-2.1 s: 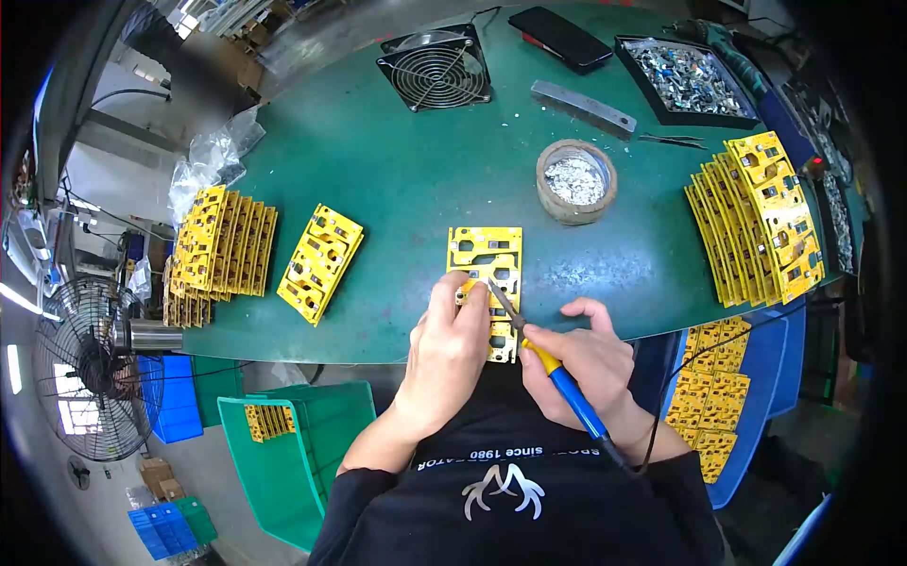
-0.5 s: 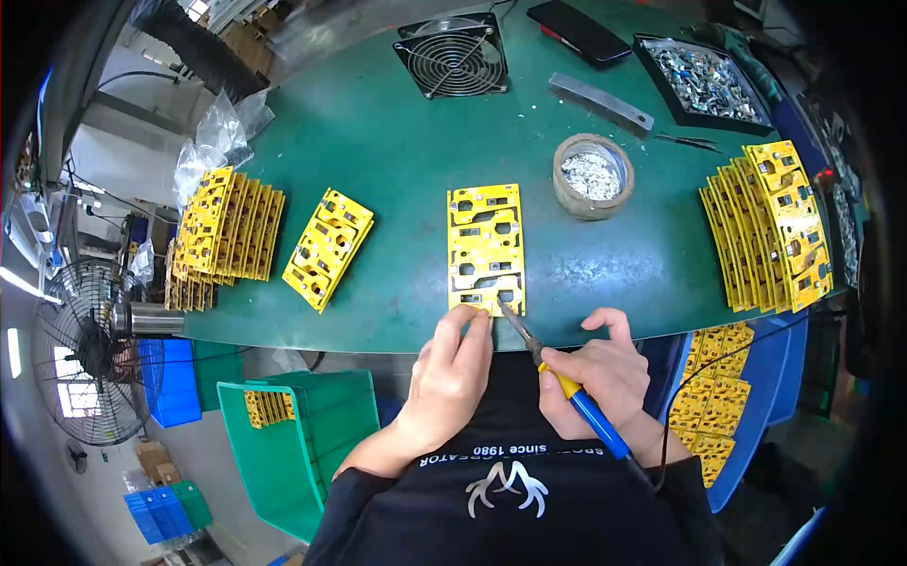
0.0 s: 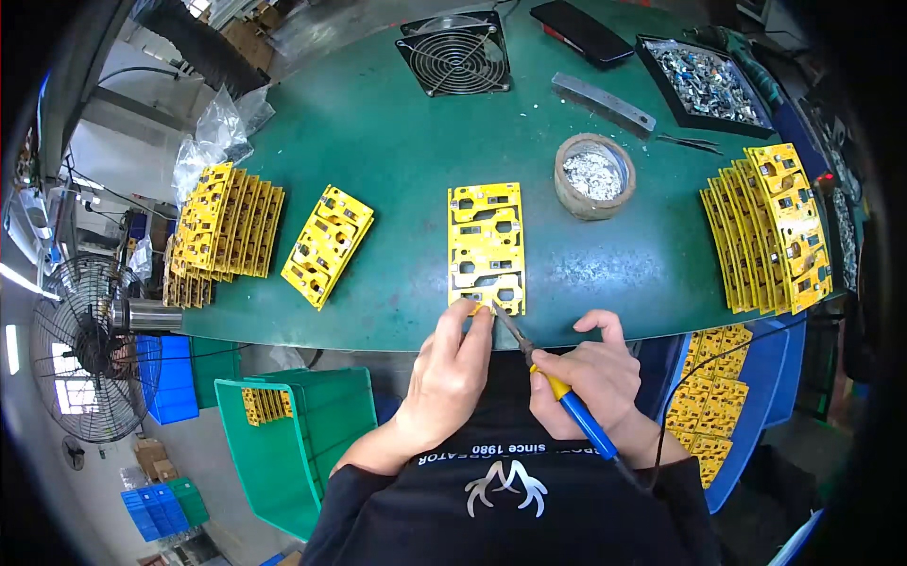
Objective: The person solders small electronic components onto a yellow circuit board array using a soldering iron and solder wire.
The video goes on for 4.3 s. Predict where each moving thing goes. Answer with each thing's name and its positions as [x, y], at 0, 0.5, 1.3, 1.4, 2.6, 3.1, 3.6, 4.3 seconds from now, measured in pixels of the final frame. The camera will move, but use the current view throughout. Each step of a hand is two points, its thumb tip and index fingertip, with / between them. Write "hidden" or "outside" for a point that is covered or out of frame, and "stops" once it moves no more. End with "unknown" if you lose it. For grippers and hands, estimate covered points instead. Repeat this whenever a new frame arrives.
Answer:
blue and yellow soldering iron: [563, 392] [579, 389] [635, 313] [636, 312] [588, 359] [576, 357] [563, 359] [635, 292]
yellow circuit board array: [486, 249] [484, 246] [493, 269] [492, 269] [490, 284] [490, 285] [490, 285] [488, 268]
left hand: [482, 331]/[487, 311] [460, 341]/[481, 297] [478, 276]/[492, 250] [470, 261]/[482, 234] [476, 301]/[475, 293] [487, 300]/[489, 283] [482, 303]/[488, 272] [473, 300]/[484, 259]
right hand: [540, 373]/[541, 357] [553, 365]/[554, 347] [610, 295]/[626, 267] [609, 296]/[625, 267] [561, 340]/[563, 319] [545, 340]/[549, 321] [538, 342]/[541, 324] [615, 276]/[626, 245]

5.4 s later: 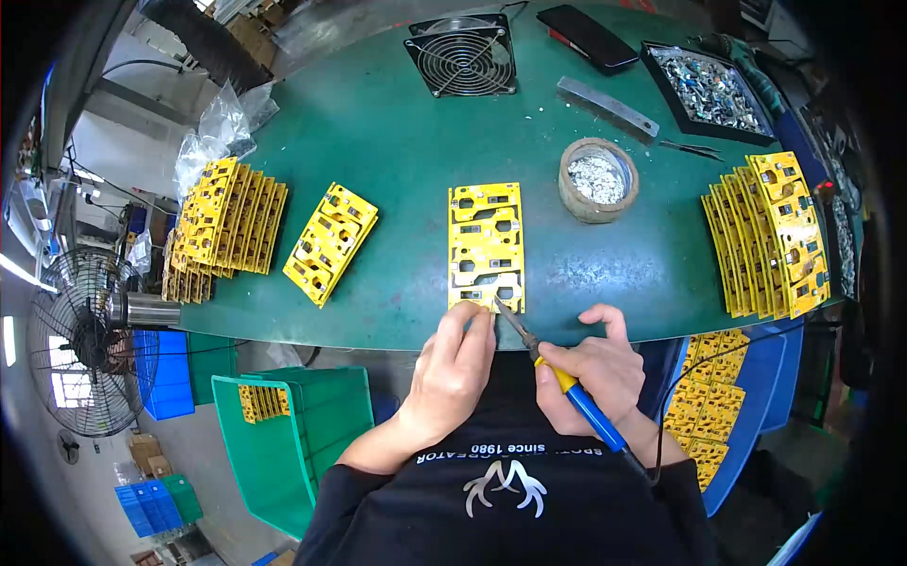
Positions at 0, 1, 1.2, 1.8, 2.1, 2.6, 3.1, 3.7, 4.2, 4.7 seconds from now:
blue and yellow soldering iron: [570, 386] [572, 385] [619, 357] [612, 369] [587, 388] [585, 389] [591, 388] [585, 390] [627, 358] [585, 326]
yellow circuit board array: [486, 248] [487, 245] [486, 247] [486, 250] [487, 249] [487, 249] [487, 249] [487, 249] [487, 250] [501, 274]
left hand: [486, 328]/[490, 312] [459, 342]/[482, 296] [458, 340]/[482, 296] [494, 329]/[494, 314] [493, 327]/[495, 314] [492, 327]/[494, 310] [492, 326]/[495, 310] [493, 326]/[494, 311] [499, 329]/[494, 316] [457, 318]/[457, 309]
right hand: [546, 365]/[546, 350] [548, 365]/[549, 351] [593, 332]/[599, 314] [588, 341]/[591, 325] [562, 364]/[562, 356] [558, 368]/[560, 358] [568, 364]/[568, 355] [557, 368]/[557, 359] [600, 330]/[603, 313] [540, 323]/[564, 274]

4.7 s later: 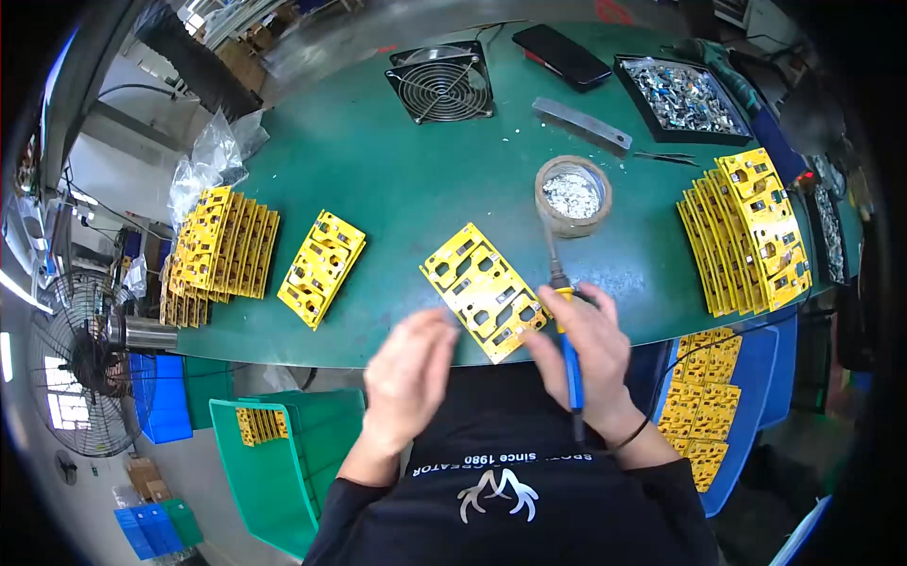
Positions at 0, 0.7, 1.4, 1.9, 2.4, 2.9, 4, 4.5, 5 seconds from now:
blue and yellow soldering iron: [568, 337] [671, 327] [818, 280] [697, 350] [539, 345] [613, 295] [564, 350] [564, 360] [612, 301]
yellow circuit board array: [485, 291] [599, 252] [771, 213] stops
yellow circuit board array: [322, 267] [315, 266] [316, 262] [394, 278] [481, 296] [482, 296] [481, 295] [481, 295] [471, 264]
left hand: [446, 335]/[445, 326] [312, 308]/[278, 281] [311, 301]/[286, 269] [393, 329]/[356, 291] [472, 367]/[449, 327] [461, 316]/[459, 308] [481, 312]/[481, 291] [467, 326]/[478, 286] [463, 293]/[464, 255]
right hand: [525, 336]/[545, 288] [602, 349]/[669, 262] [776, 283]/[828, 225] [652, 357]/[685, 299] [514, 354]/[514, 305] [588, 294]/[600, 253] [531, 338]/[534, 321] [530, 341]/[535, 323] [587, 287]/[598, 259]

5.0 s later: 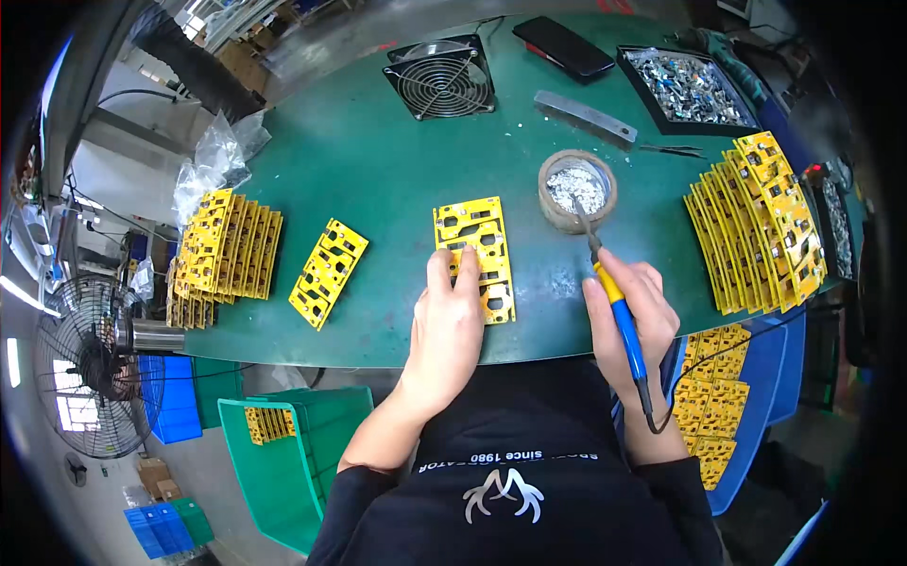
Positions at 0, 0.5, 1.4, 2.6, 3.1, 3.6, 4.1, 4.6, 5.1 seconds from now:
blue and yellow soldering iron: [616, 299] [572, 388] [556, 388] [627, 317] [619, 321] [622, 299] [578, 371] [567, 370] [559, 368]
yellow circuit board array: [473, 262] [475, 259] [473, 259] [486, 286] [476, 290] [484, 301] stops
left hand: [466, 290]/[467, 252] [474, 334]/[475, 321] [471, 335]/[476, 312] [486, 303]/[494, 283] [443, 277]/[442, 257] [458, 325]/[444, 321] [471, 314]/[475, 301] [481, 310]/[483, 297] [483, 313]/[487, 296]
right hand: [591, 284]/[602, 255] [544, 371]/[542, 356] [531, 370]/[529, 356] [602, 298]/[612, 271] [593, 303]/[604, 276] [603, 283]/[614, 255] [548, 355]/[548, 334] [538, 351]/[540, 333] [532, 351]/[533, 333]

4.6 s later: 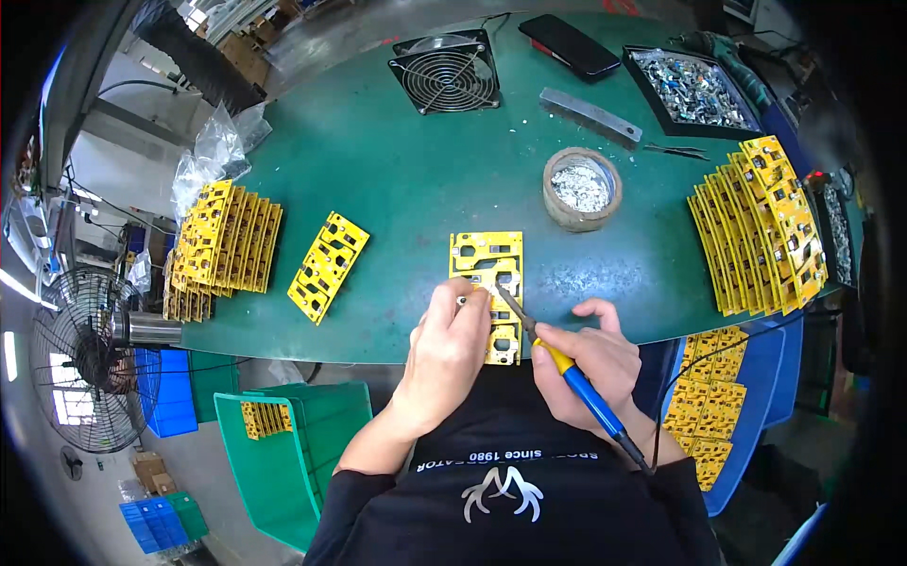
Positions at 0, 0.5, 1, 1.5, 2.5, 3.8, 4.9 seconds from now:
blue and yellow soldering iron: [568, 369] [560, 367] [570, 366] [619, 317] [569, 387] [620, 310] [732, 346]
yellow circuit board array: [486, 297] [486, 298] [485, 296] [480, 272] [476, 258] [477, 260] [654, 232]
left hand: [481, 307]/[484, 295] [484, 310]/[488, 293] [473, 323]/[481, 290] [472, 296]/[475, 266] [481, 336]/[483, 319] [468, 342]/[484, 309] [332, 290]/[304, 270]
right hand: [539, 350]/[541, 332] [533, 350]/[535, 331] [542, 344]/[542, 325] [593, 297]/[602, 267] [541, 367]/[539, 351] [595, 291]/[605, 263] [657, 341]/[741, 256]

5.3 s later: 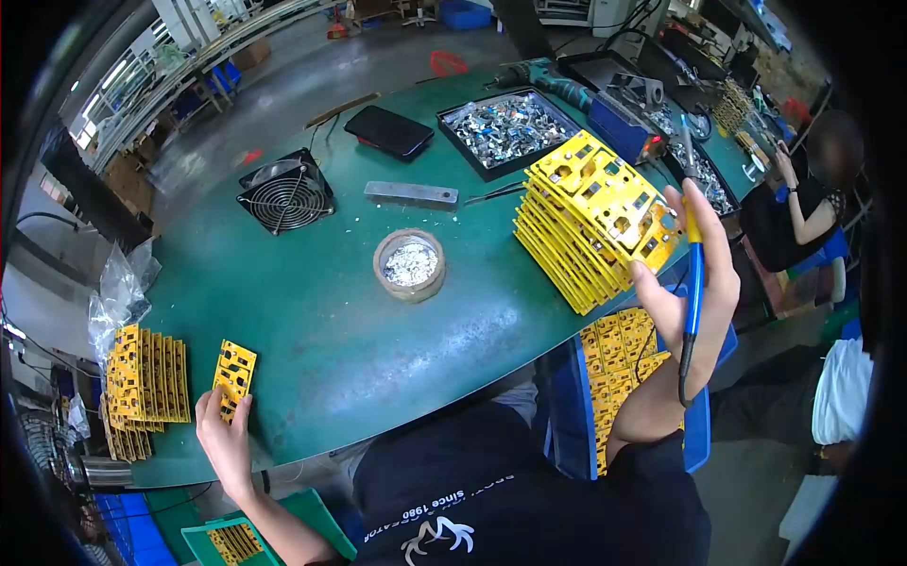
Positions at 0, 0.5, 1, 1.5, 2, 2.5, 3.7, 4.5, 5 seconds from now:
blue and yellow soldering iron: [694, 245] [685, 249] [456, 395] [415, 405] [465, 357] [439, 409] [473, 365] [447, 439] [440, 440]
yellow circuit board array: [232, 381] [229, 386] [340, 378] [348, 380] [354, 380] [355, 380] [357, 378] [336, 354] [336, 355]
left hand: [241, 402]/[218, 387] [242, 406]/[214, 389] [359, 405]/[328, 382] [345, 404]/[338, 401] [359, 394]/[355, 382] [365, 393]/[360, 379] [359, 412]/[353, 372] [360, 418]/[355, 402] [363, 419]/[358, 401]
right hand: [644, 261]/[692, 182] [634, 259]/[681, 189] [427, 405]/[410, 368] [402, 414]/[378, 383] [443, 351]/[440, 318] [417, 410]/[404, 389] [450, 360]/[442, 335] [425, 433]/[411, 419] [420, 436]/[407, 421]

